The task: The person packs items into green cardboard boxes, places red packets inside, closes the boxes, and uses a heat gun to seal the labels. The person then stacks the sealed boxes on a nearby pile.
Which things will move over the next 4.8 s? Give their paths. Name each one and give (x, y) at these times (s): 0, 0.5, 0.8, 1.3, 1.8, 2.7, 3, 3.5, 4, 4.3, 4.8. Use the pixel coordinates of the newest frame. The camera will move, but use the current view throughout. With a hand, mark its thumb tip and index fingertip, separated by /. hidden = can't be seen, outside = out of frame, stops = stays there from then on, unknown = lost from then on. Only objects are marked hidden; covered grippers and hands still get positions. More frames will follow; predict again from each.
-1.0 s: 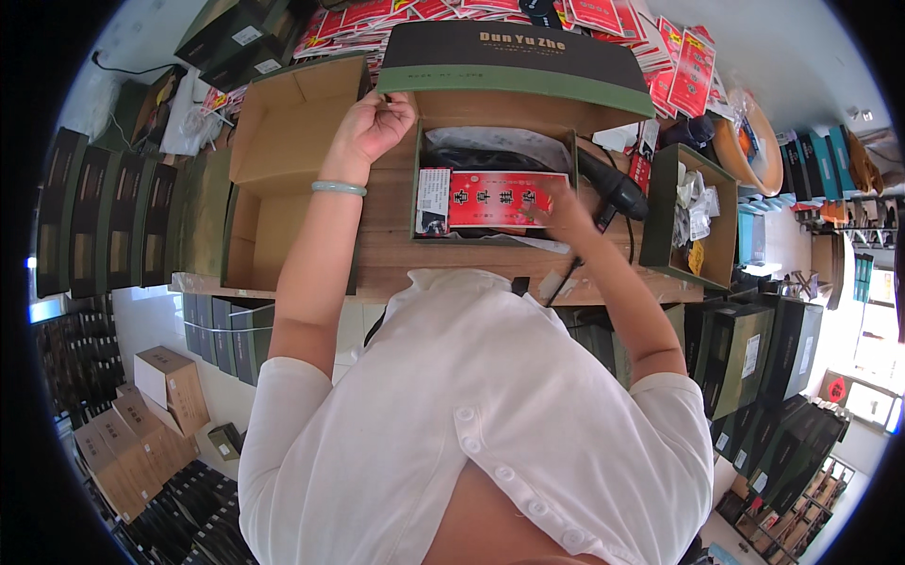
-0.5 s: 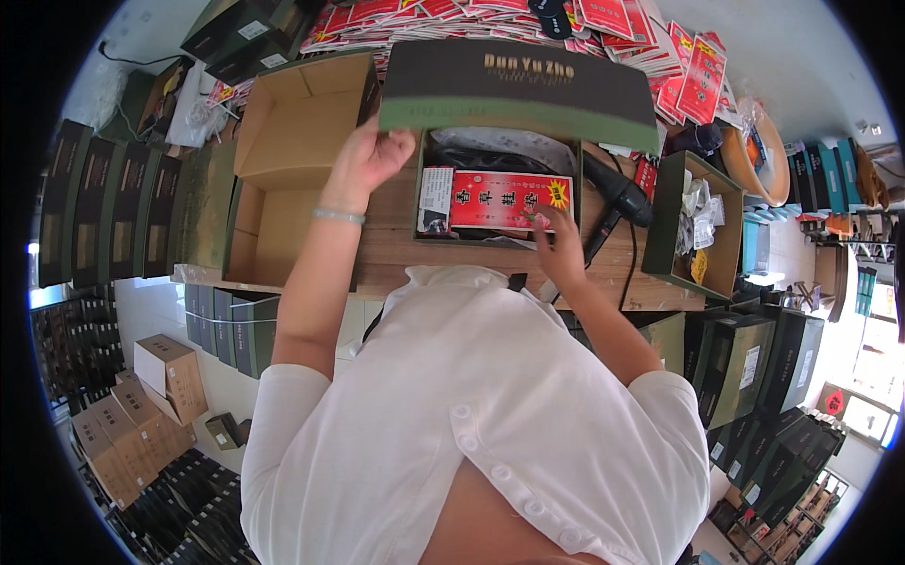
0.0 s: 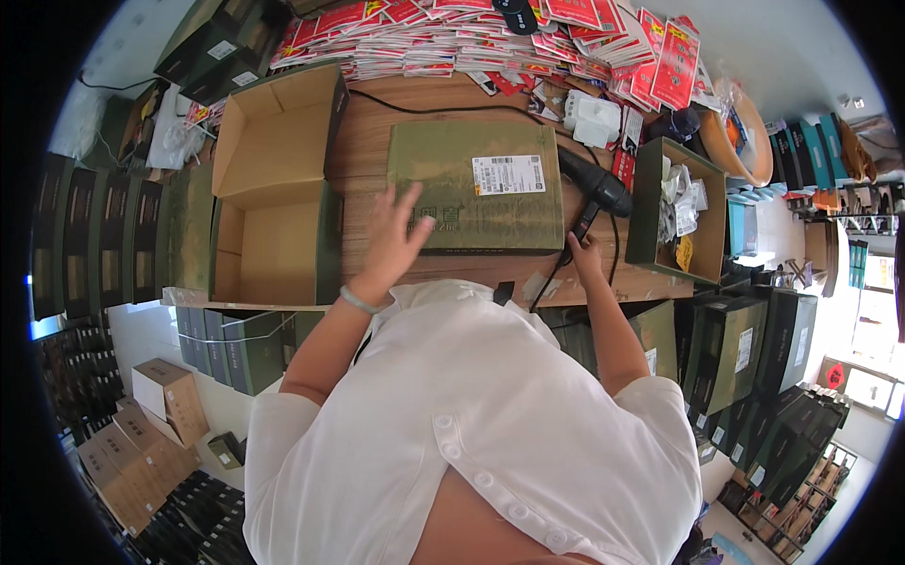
black hair dryer: (601, 188) (621, 188) (652, 189) (560, 168) (558, 161) (568, 191) (528, 183) (522, 148) (579, 151) (581, 164) (589, 179)
left hand: (425, 224)/(412, 188) (456, 242)/(448, 199) (447, 230)/(443, 200) (414, 194)/(398, 170) (411, 197)/(396, 173) stops
right hand: (572, 235)/(582, 238) (597, 224)/(596, 226) (631, 234)/(619, 253) (545, 232)/(558, 249) (542, 236)/(564, 235) (552, 274)/(574, 266) (526, 266)/(549, 247) (520, 228)/(544, 210) (571, 222)/(586, 219) (575, 232)/(592, 225) (582, 254)/(598, 245)

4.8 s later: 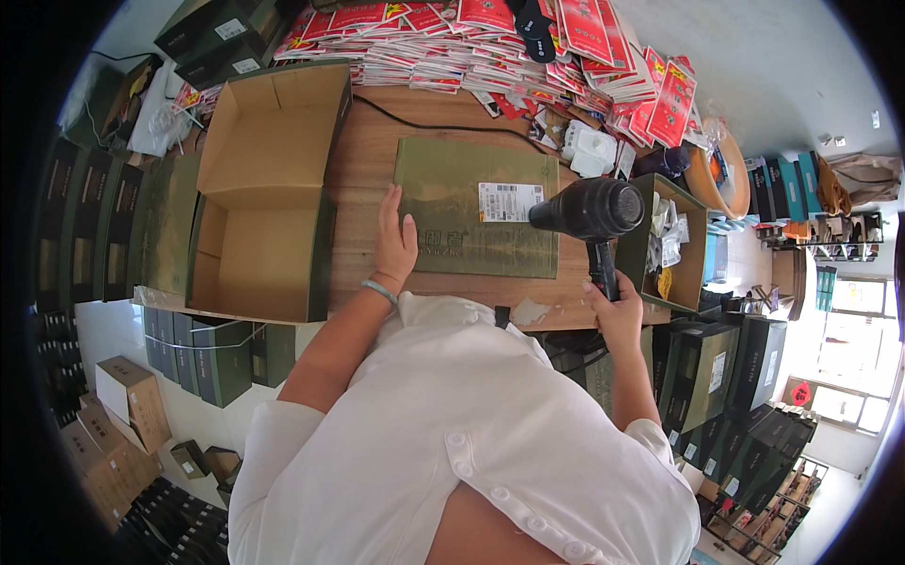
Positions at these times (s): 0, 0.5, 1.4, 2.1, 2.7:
black hair dryer: (595, 213) (588, 199) (545, 184) (550, 194) (576, 203)
right hand: (584, 285)/(597, 276) (578, 267)/(588, 262) (541, 257)/(556, 245) (546, 267)/(558, 260) (568, 272)/(578, 270)

